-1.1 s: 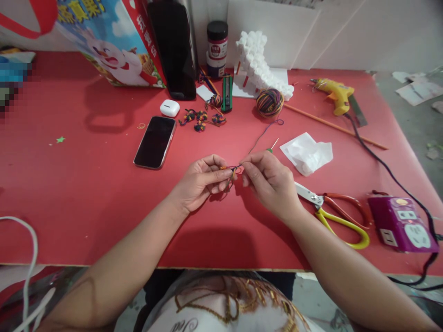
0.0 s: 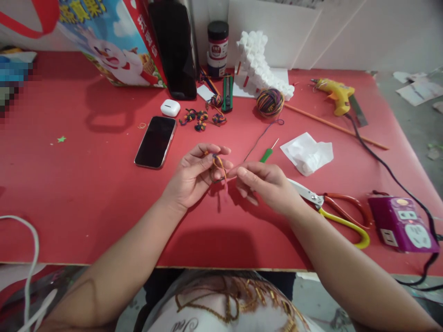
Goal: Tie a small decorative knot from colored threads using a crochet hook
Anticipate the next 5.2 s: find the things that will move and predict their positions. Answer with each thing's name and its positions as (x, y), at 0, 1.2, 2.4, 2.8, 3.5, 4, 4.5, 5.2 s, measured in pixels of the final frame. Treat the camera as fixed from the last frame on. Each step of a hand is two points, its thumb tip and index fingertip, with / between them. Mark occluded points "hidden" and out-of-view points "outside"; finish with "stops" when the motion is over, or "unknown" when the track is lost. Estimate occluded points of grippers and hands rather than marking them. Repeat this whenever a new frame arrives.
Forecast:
multicolored yarn strand with small knot: (217, 162) (209, 153) (224, 168) (229, 167) (229, 169) (230, 171) (229, 171) (233, 176)
left hand: (223, 155)/(217, 153) (213, 148)/(208, 150) (233, 164)/(229, 161) (236, 170)/(230, 166) (242, 177)/(232, 173) (244, 179)/(231, 178) (241, 175)/(227, 177) (241, 172)/(232, 175)
right hand: (234, 169)/(231, 184) (263, 152)/(258, 158) (223, 181)/(225, 192) (238, 168)/(238, 175) (234, 171)/(238, 173) (238, 172)/(242, 175) (243, 169)/(249, 173) (247, 160)/(248, 166)

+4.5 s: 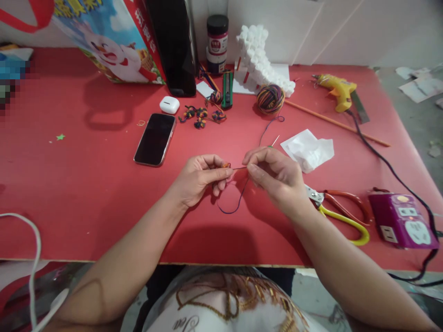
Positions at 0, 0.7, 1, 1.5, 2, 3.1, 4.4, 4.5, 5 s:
left hand: (241, 172)/(227, 174) (241, 169)/(232, 172) (239, 171)/(230, 172) (237, 171)/(231, 161) (241, 172)/(232, 171) stops
right hand: (243, 167)/(249, 170) (247, 157)/(248, 163) (248, 157)/(251, 163) (245, 158)/(249, 164) (245, 162)/(248, 166) (236, 166)/(243, 168) (230, 172)/(242, 171) (231, 171)/(242, 170) (236, 171)/(240, 171)

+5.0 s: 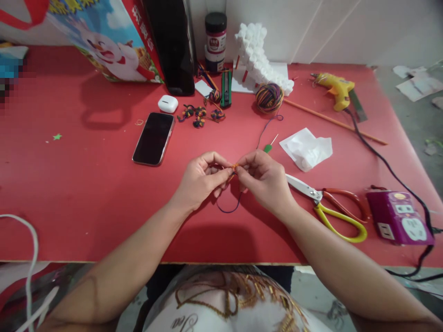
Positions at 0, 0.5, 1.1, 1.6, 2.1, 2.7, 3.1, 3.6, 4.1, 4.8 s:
multicolored yarn strand with small knot: (235, 169) (236, 167) (229, 165) (230, 168) (229, 167) (226, 164) stops
left hand: (239, 173)/(229, 170) (244, 170)/(230, 172) (232, 166)/(224, 161) (240, 165)/(229, 168) (236, 157)/(227, 168) (232, 162)/(227, 159) (231, 164)/(224, 160) (231, 166)/(227, 162) stops
right hand: (235, 170)/(239, 170) (238, 170)/(236, 169) (237, 170)/(233, 172) (238, 167)/(235, 173) (241, 164)/(237, 170) (240, 166)/(236, 171) (237, 168)/(236, 174) (230, 179)/(235, 183) (231, 171)/(235, 176) (237, 168)/(238, 169)

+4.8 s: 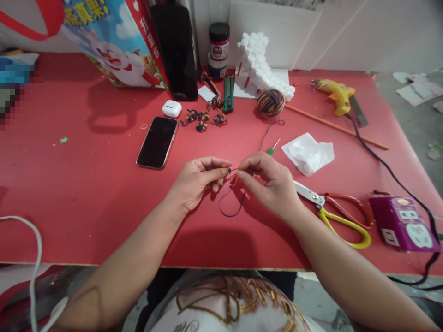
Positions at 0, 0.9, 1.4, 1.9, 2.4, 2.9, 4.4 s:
multicolored yarn strand with small knot: (227, 170) (234, 175) (233, 176) (230, 178) (233, 178) (235, 180) (238, 181)
left hand: (233, 173)/(230, 167) (242, 181)/(236, 180) (237, 179)/(234, 182) (237, 178)/(230, 181) (240, 181)/(235, 190) (237, 183)/(235, 194) (241, 176)/(243, 191)
right hand: (240, 171)/(241, 172) (244, 166)/(248, 173) (242, 162)/(248, 174) (249, 162)/(254, 172) (250, 158)/(255, 170) (251, 157)/(259, 168) (254, 156)/(259, 166)

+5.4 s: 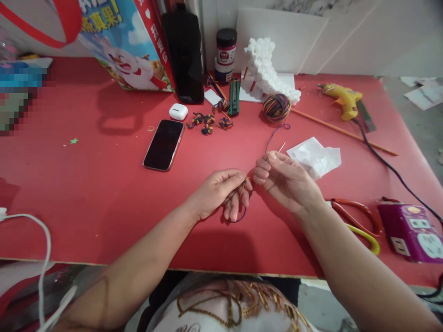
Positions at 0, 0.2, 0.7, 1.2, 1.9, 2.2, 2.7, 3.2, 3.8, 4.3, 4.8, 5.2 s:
multicolored yarn strand with small knot: (246, 181) (245, 178) (249, 178) (249, 180) (232, 169) (235, 170) (232, 169) (240, 170) (243, 172) (243, 172) (246, 179) (247, 180)
left hand: (251, 175)/(249, 190) (248, 174)/(247, 184) (254, 177)/(245, 180) (254, 179)/(246, 184) (239, 166)/(238, 175) (241, 166)/(241, 173) (236, 163)/(234, 169) (246, 167)/(239, 168) (246, 171)/(235, 170) (248, 174)/(237, 175) (253, 181)/(238, 184) (253, 178)/(239, 182)
right hand: (266, 154)/(273, 166) (267, 152)/(273, 165) (270, 153)/(272, 164) (268, 150)/(269, 160) (293, 134)/(277, 139) (255, 161)/(252, 157) (246, 168)/(246, 168) (237, 173)/(241, 170) (246, 170)/(245, 174) (244, 171)/(246, 173) (242, 185)/(248, 181) (247, 181)/(252, 181)

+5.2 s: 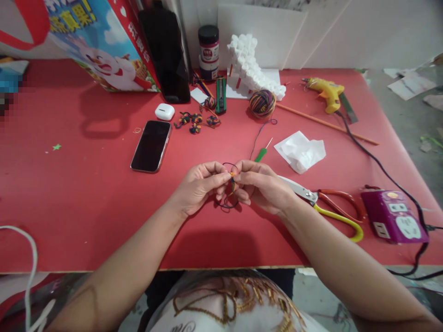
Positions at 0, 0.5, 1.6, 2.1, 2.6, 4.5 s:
left hand: (238, 175)/(226, 180) (237, 173)/(226, 177) (235, 171)/(226, 177) (237, 175)/(226, 182) (233, 171)/(225, 175) (234, 171)/(225, 152)
right hand: (232, 178)/(239, 178) (229, 176)/(235, 176) (228, 178)/(235, 178) (228, 180)/(236, 179) (234, 168)/(238, 170) (227, 174)/(227, 170)

